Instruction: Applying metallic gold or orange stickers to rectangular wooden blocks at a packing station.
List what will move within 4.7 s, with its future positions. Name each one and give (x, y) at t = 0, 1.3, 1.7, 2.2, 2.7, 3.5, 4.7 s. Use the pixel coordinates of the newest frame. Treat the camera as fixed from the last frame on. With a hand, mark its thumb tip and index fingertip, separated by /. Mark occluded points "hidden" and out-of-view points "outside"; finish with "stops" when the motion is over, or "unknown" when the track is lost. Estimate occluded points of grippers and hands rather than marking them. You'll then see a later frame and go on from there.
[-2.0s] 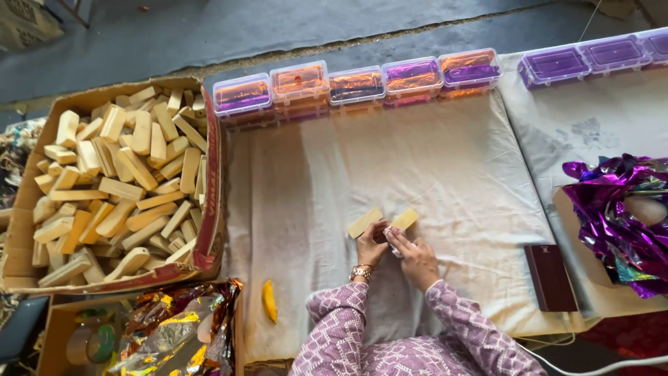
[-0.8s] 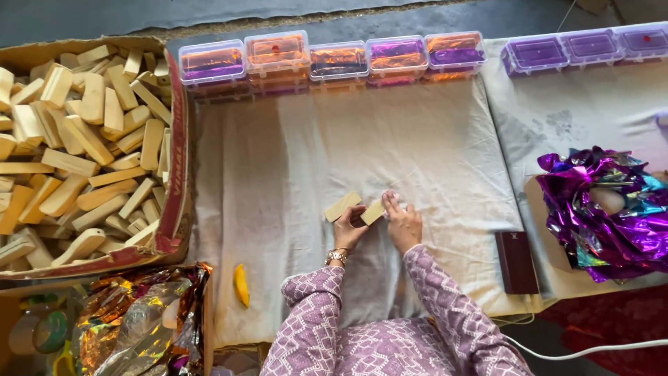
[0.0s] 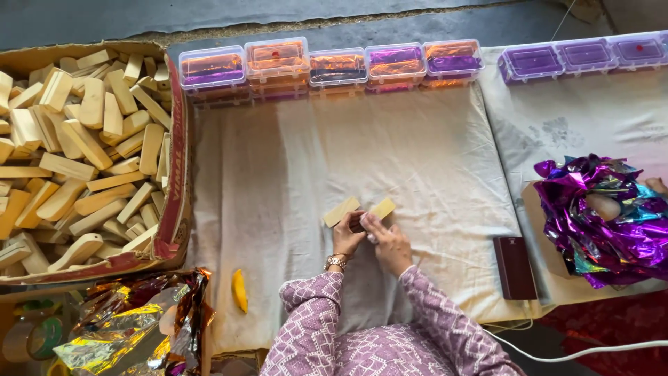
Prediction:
small pinkish-white rag: (368, 226) (389, 203) (385, 208) (384, 207) (387, 209) (374, 216) (390, 201)
right hand: (376, 236)/(365, 216) (383, 221)/(382, 200) (383, 225)/(376, 203) (385, 224)/(376, 204) (392, 227)/(379, 206) (378, 231)/(370, 209) (391, 215)/(385, 190)

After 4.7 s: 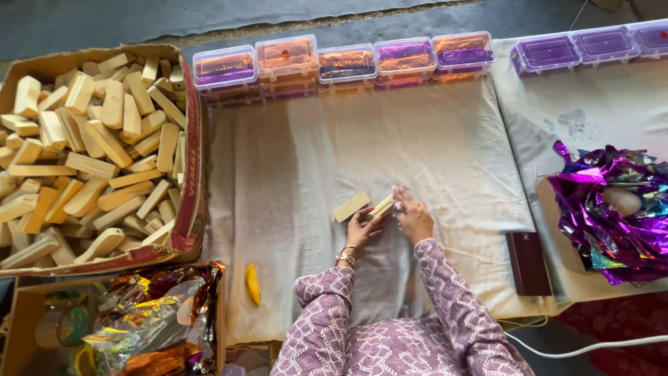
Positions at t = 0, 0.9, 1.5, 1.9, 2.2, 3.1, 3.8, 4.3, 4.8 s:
small pinkish-white rag: (398, 201) (385, 209) (395, 205) (390, 210) (385, 212) (391, 204) (402, 204) (397, 207) (393, 211)
left hand: (375, 215)/(374, 208) (371, 212)/(373, 214) (379, 220)/(376, 209) (378, 221)/(376, 210) (379, 219)/(375, 208) (373, 216)/(375, 211) (382, 223)/(378, 212) (384, 228)/(378, 216) (382, 229)/(377, 217)
right hand: (398, 214)/(392, 190) (389, 225)/(381, 200) (397, 226)/(388, 200) (396, 226)/(385, 203) (395, 225)/(384, 202) (394, 220)/(385, 198) (404, 221)/(395, 198) (397, 227)/(389, 202) (395, 228)/(387, 205)

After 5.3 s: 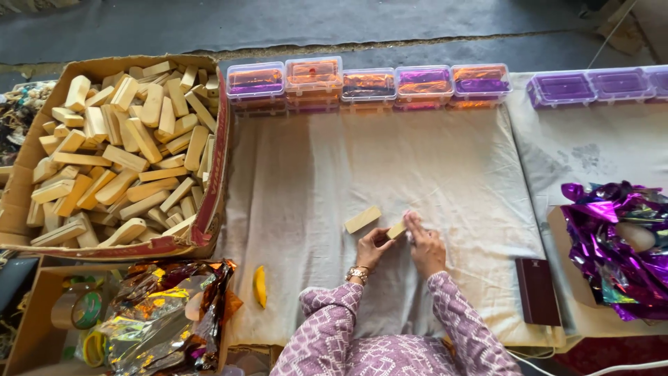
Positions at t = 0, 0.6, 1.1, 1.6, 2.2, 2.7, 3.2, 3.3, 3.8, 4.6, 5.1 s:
rectangular wooden block: (401, 227) (329, 191) (321, 200) stops
rectangular wooden block: (362, 218) (362, 218) (366, 221) (400, 225) (405, 223) (402, 221) (400, 225) (400, 225) (404, 219) stops
small pinkish-white rag: (410, 222) (411, 226) (414, 227) (414, 228) (415, 233) (413, 238) (406, 213) (407, 212) (392, 223) stops
left hand: (394, 241)/(389, 229) (326, 211)/(319, 204) (352, 232)/(340, 223) (387, 229)/(380, 225) (401, 236)/(392, 228) (396, 233)/(392, 227) (391, 231)/(391, 228) (388, 228)/(392, 227) (383, 226)/(390, 225) stops
right hand: (411, 241)/(403, 217) (411, 236)/(411, 216) (413, 239)/(413, 219) (414, 240)/(415, 219) (413, 241)/(414, 221) (411, 232)/(412, 223) (408, 230)/(403, 208) (407, 232)/(402, 209) (396, 236)/(390, 213) (394, 232)/(389, 211) (391, 237)/(387, 214)

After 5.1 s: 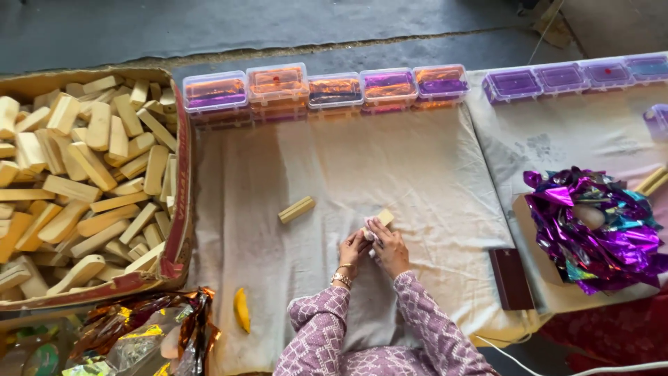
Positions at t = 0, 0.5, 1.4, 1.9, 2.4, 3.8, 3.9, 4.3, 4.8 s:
small pinkish-white rag: (371, 231) (382, 221) (369, 238) (366, 237) (365, 239) (379, 238) (386, 222) (373, 238) (372, 238)
right hand: (373, 246)/(368, 223) (384, 241)/(379, 217) (376, 256)/(367, 232) (373, 255)/(365, 233) (375, 254)/(369, 231) (382, 253)/(376, 227) (387, 244)/(383, 218) (380, 255)/(372, 230) (379, 258)/(372, 232)

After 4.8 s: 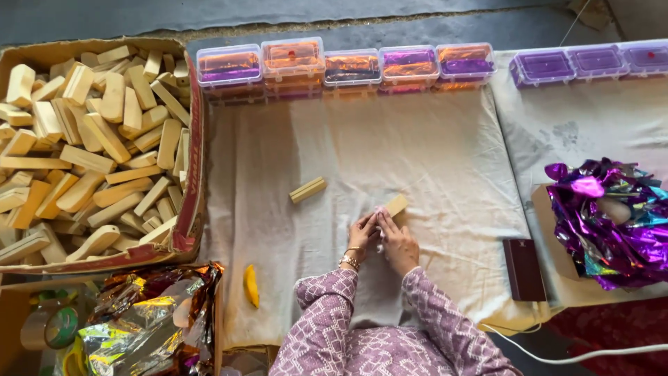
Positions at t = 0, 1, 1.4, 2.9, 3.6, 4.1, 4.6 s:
small pinkish-white rag: (380, 217) (387, 216) (408, 201) (405, 202) (391, 207) (400, 200) (399, 199)
right hand: (387, 237)/(380, 211) (393, 229)/(387, 206) (405, 217)/(406, 204) (407, 217)/(403, 192) (395, 223)/(389, 198) (399, 219)/(398, 193) (400, 218)/(397, 192)

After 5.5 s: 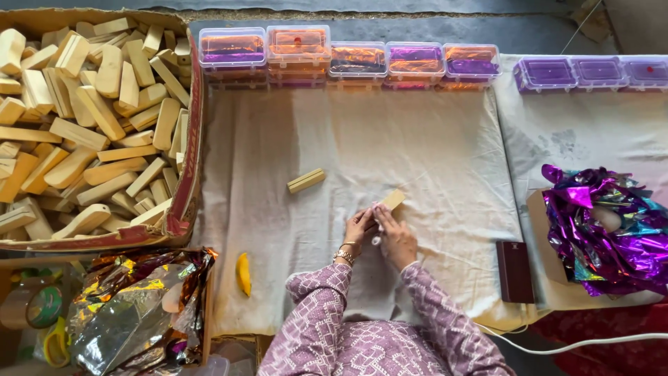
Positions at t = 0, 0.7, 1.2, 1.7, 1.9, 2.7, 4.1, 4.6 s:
small pinkish-white rag: (377, 217) (391, 209) (394, 224) (392, 225) (394, 223) (383, 213) (383, 213) (404, 214)
left hand: (370, 210)/(375, 207) (372, 212)/(377, 207) (375, 210)/(378, 208) (374, 217)/(373, 208) (373, 223)/(373, 211) (375, 227)/(367, 209) (373, 227)/(364, 208) (369, 228)/(361, 209)
right hand: (386, 232)/(378, 205) (394, 222)/(390, 197) (397, 230)/(398, 205) (398, 227)/(396, 210) (397, 222)/(396, 203) (389, 226)/(382, 207) (382, 222)/(380, 205) (400, 219)/(411, 201)

